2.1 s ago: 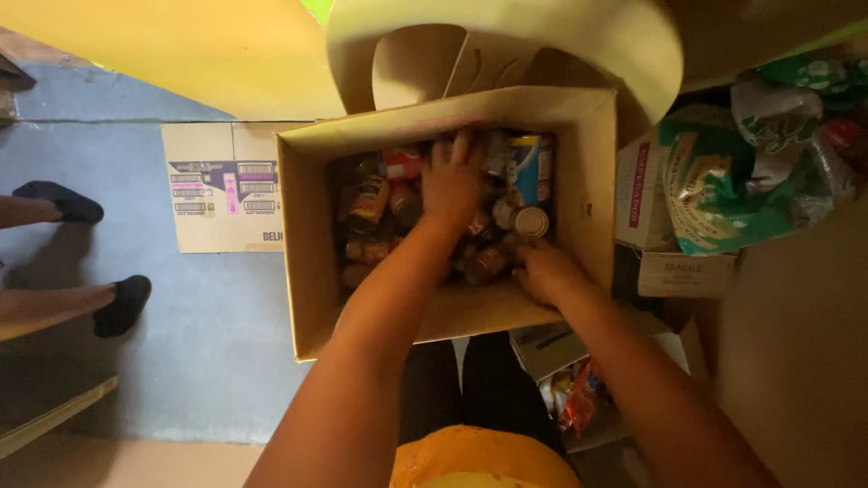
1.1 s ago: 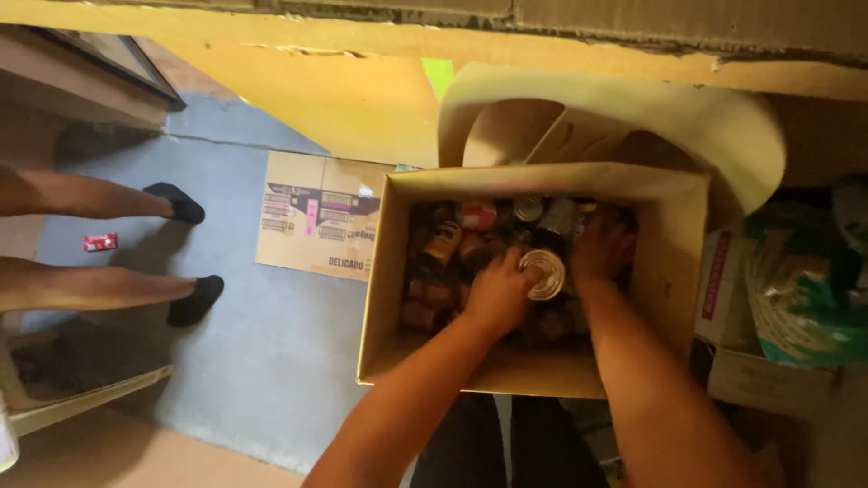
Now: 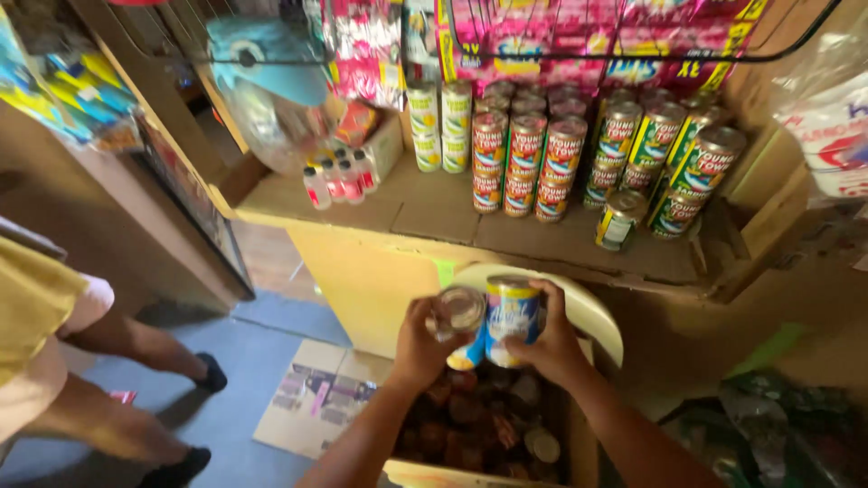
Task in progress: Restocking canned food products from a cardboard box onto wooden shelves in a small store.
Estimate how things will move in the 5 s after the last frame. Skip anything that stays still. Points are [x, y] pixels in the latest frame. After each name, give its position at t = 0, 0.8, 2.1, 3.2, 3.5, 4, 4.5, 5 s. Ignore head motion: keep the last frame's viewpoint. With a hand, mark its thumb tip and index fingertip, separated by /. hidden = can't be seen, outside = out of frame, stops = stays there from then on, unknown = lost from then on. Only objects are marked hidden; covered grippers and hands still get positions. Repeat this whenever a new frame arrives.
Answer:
blue Angel milk can: [461, 325] [405, 198] outside outside outside outside outside outside
blue Angel milk can: [513, 320] [449, 208] outside outside outside outside outside outside
left hand: [468, 337]/[443, 315] [421, 210]/[396, 175] outside outside outside outside outside outside
right hand: [505, 344]/[532, 285] [443, 234]/[484, 176] outside outside outside outside outside outside

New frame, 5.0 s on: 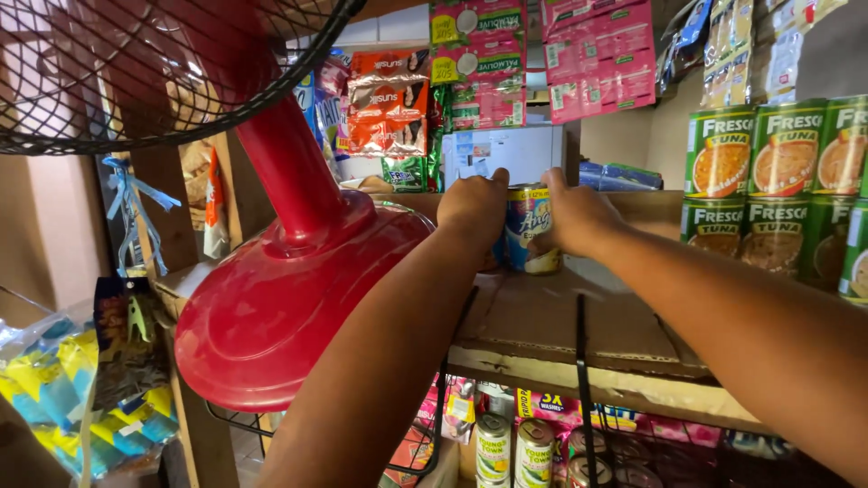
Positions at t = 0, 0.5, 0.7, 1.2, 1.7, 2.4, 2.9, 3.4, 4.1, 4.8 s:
blue Angel milk can: [494, 244] [525, 288] stops
blue Angel milk can: [532, 229] [596, 260] stops
left hand: [494, 202]/[495, 184] [466, 215]/[481, 194] [507, 239]/[518, 218] outside outside outside outside outside outside outside
right hand: [530, 251]/[549, 182] [546, 210]/[548, 128] [601, 223]/[595, 159] outside outside outside outside outside outside outside

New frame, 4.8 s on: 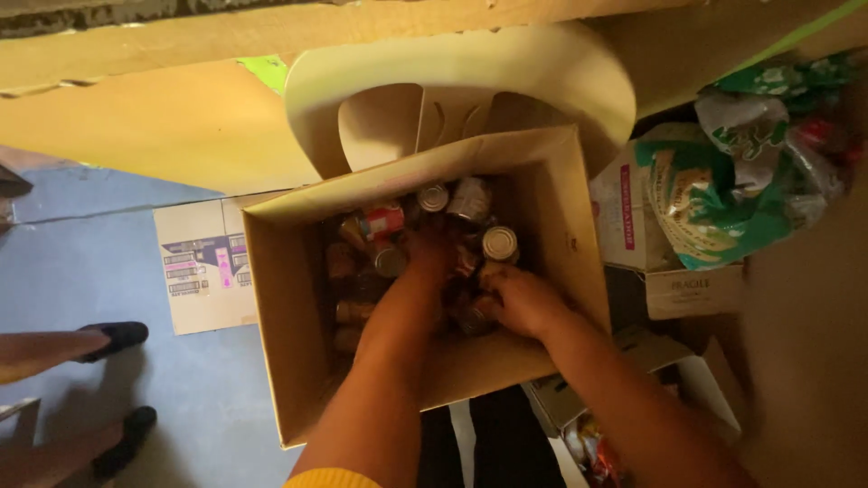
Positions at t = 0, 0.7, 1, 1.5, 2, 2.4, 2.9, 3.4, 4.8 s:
red Lucky 7 can: [380, 222] [380, 222] [380, 222] [387, 243] [388, 268] [391, 303] hidden hidden hidden
white and light blue can: [469, 201] [469, 201] [477, 242] [449, 317] [447, 292] [457, 293] hidden hidden hidden
left hand: [473, 239]/[453, 223] [484, 230]/[440, 206] [487, 252]/[452, 219] [390, 241]/[385, 235] [412, 263]/[390, 244] [418, 300]/[395, 258] unknown
right hand: [482, 304]/[483, 283] [486, 293]/[481, 280] [488, 279]/[495, 256] [458, 348]/[452, 273] [454, 326]/[465, 260] [448, 298]/[466, 244] [312, 277]/outside unknown

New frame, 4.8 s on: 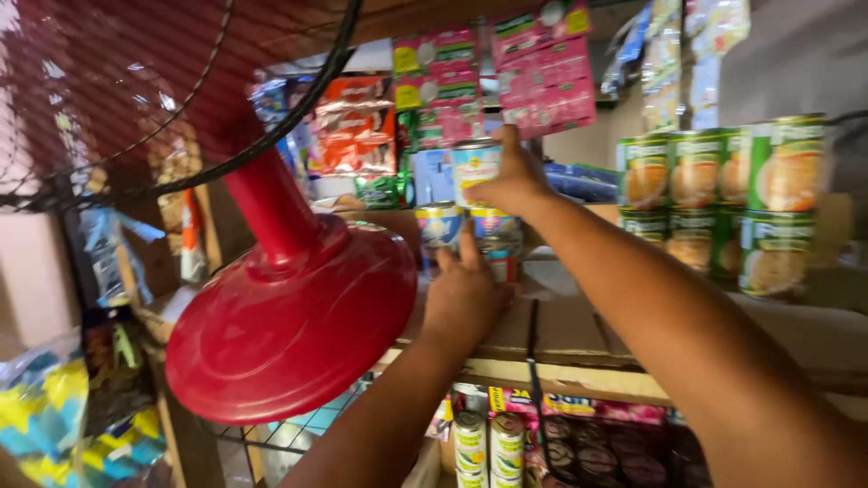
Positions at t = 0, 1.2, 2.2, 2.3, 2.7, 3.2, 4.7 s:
red Lucky 7 can: [499, 266] [497, 255] [473, 201] [467, 202] [474, 195] [479, 194] hidden
white and light blue can: [479, 172] hidden [481, 253] [485, 252] [484, 247] [489, 245] hidden
left hand: [518, 291]/[462, 221] [520, 282]/[468, 231] [493, 274]/[430, 206] [497, 275]/[435, 202] [497, 272]/[446, 215] [495, 259]/[445, 213] outside
right hand: [469, 196]/[498, 134] [465, 220]/[488, 222] [449, 191]/[490, 164] [458, 184]/[479, 168] [487, 209]/[485, 165] [495, 202]/[504, 148] outside

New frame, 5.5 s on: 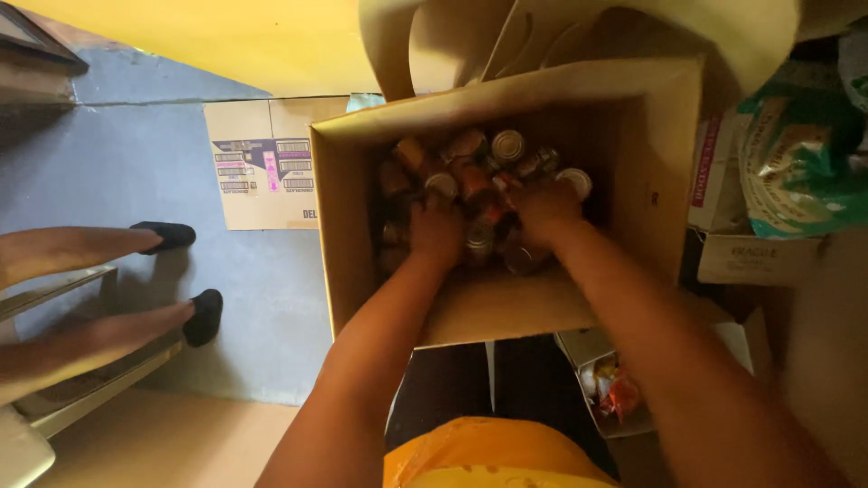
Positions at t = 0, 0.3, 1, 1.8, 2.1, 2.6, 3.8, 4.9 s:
orange and red labelled can: hidden hidden hidden [458, 231] [478, 218] [526, 178] [503, 196] [548, 149]
left hand: [455, 225]/[452, 208] [455, 246]/[462, 217] [447, 242]/[442, 204] [456, 234]/[450, 197] [467, 225]/[456, 200] [448, 256]/[429, 222] [440, 209]/[437, 203] [467, 206]/[452, 196]
right hand: [499, 224]/[512, 197] [506, 252]/[496, 191] [502, 239]/[501, 198] [493, 235]/[487, 200] [473, 243]/[471, 194] [518, 199]/[523, 183] [498, 226]/[509, 169] [525, 175]/[538, 153]

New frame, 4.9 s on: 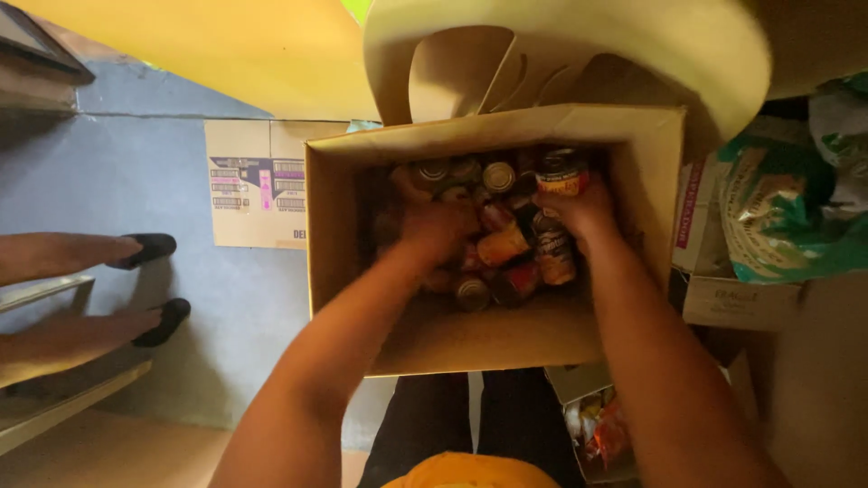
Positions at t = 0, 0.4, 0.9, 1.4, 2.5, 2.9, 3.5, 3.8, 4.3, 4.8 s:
yellow Argentina can: [503, 244] [511, 225] [462, 228] [458, 253] hidden hidden hidden hidden hidden hidden
yellow Argentina can: [553, 249] [553, 249] [545, 236] [531, 246] hidden hidden hidden hidden hidden hidden
orange and red labelled can: [562, 176] [562, 184] [510, 199] hidden hidden hidden hidden hidden hidden hidden
left hand: [475, 227]/[460, 215] [513, 241]/[500, 196] [453, 205]/[477, 210] [470, 246]/[474, 232] unknown
right hand: [535, 199]/[549, 178] [543, 199]/[553, 184] [545, 278]/[548, 229] [536, 243]/[525, 240] unknown

